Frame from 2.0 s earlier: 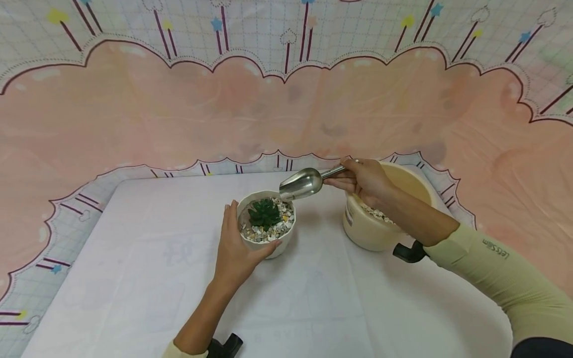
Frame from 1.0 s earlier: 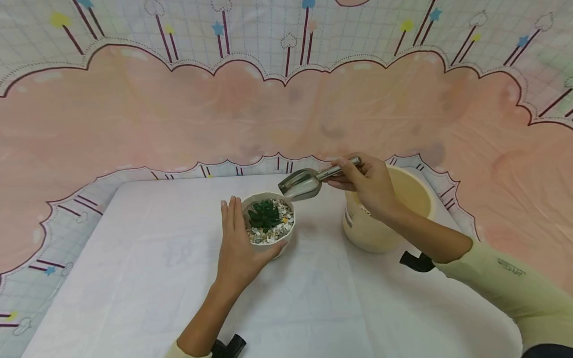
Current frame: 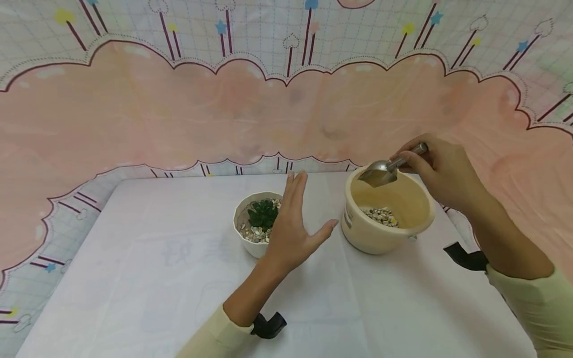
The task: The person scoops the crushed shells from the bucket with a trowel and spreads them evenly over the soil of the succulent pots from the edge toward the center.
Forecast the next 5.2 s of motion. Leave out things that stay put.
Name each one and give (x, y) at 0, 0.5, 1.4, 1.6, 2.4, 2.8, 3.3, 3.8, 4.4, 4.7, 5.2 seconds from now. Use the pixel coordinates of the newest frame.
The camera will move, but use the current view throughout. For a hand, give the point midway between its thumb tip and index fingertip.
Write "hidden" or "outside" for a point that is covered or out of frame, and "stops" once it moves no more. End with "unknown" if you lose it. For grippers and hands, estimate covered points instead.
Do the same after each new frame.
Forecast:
metal scoop trowel: (387, 170) (377, 176) (372, 195) (372, 197) (384, 196) (392, 200) (398, 207) (398, 211) (396, 214) (394, 215) (387, 215)
left hand: (315, 196) (345, 198) (358, 203) unknown
right hand: (393, 155) (371, 166) (356, 185) (357, 188) (374, 182) (383, 183) (392, 189) (395, 192) (391, 195) (389, 196) (382, 196)

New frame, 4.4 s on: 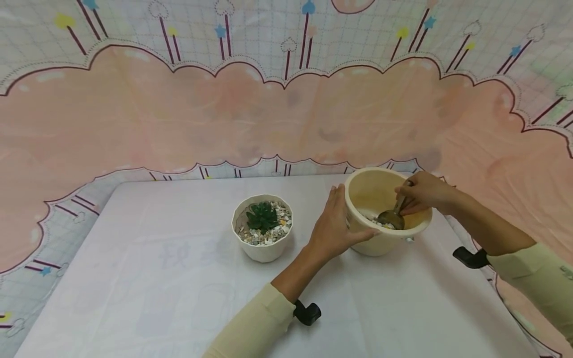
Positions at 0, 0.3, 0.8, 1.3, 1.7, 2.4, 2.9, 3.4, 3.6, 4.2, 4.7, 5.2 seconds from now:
metal scoop trowel: (394, 214) (391, 215) (384, 215) (374, 212) (374, 209) (379, 202) (383, 192) (390, 187) (393, 186) (397, 184) (380, 177) (342, 174)
right hand: (389, 196) (387, 197) (380, 197) (374, 195) (379, 191) (393, 184) (406, 182) (416, 181) (419, 181) (423, 180) (406, 172) (367, 165)

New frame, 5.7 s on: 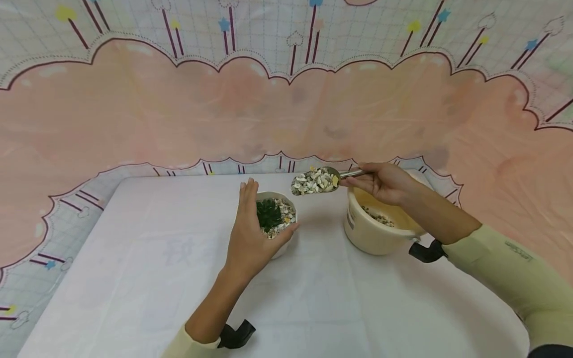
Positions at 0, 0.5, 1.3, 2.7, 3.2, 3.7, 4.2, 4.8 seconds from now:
metal scoop trowel: (324, 180) (315, 184) (314, 187) (312, 186) (311, 185) stops
left hand: (270, 202) (254, 216) stops
right hand: (348, 167) (337, 170) (336, 170) (335, 169) (334, 168) stops

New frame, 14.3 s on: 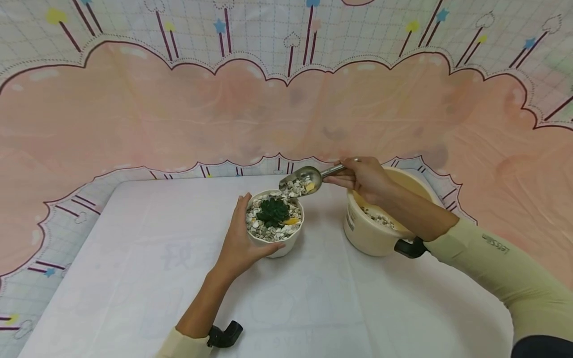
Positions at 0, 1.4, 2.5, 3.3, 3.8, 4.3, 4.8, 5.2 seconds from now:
metal scoop trowel: (309, 180) (311, 178) (307, 179) (323, 188) (328, 194) (370, 167) (404, 173) (391, 201)
right hand: (332, 162) (335, 162) (331, 162) (347, 169) (352, 173) (400, 146) (428, 142) (391, 168)

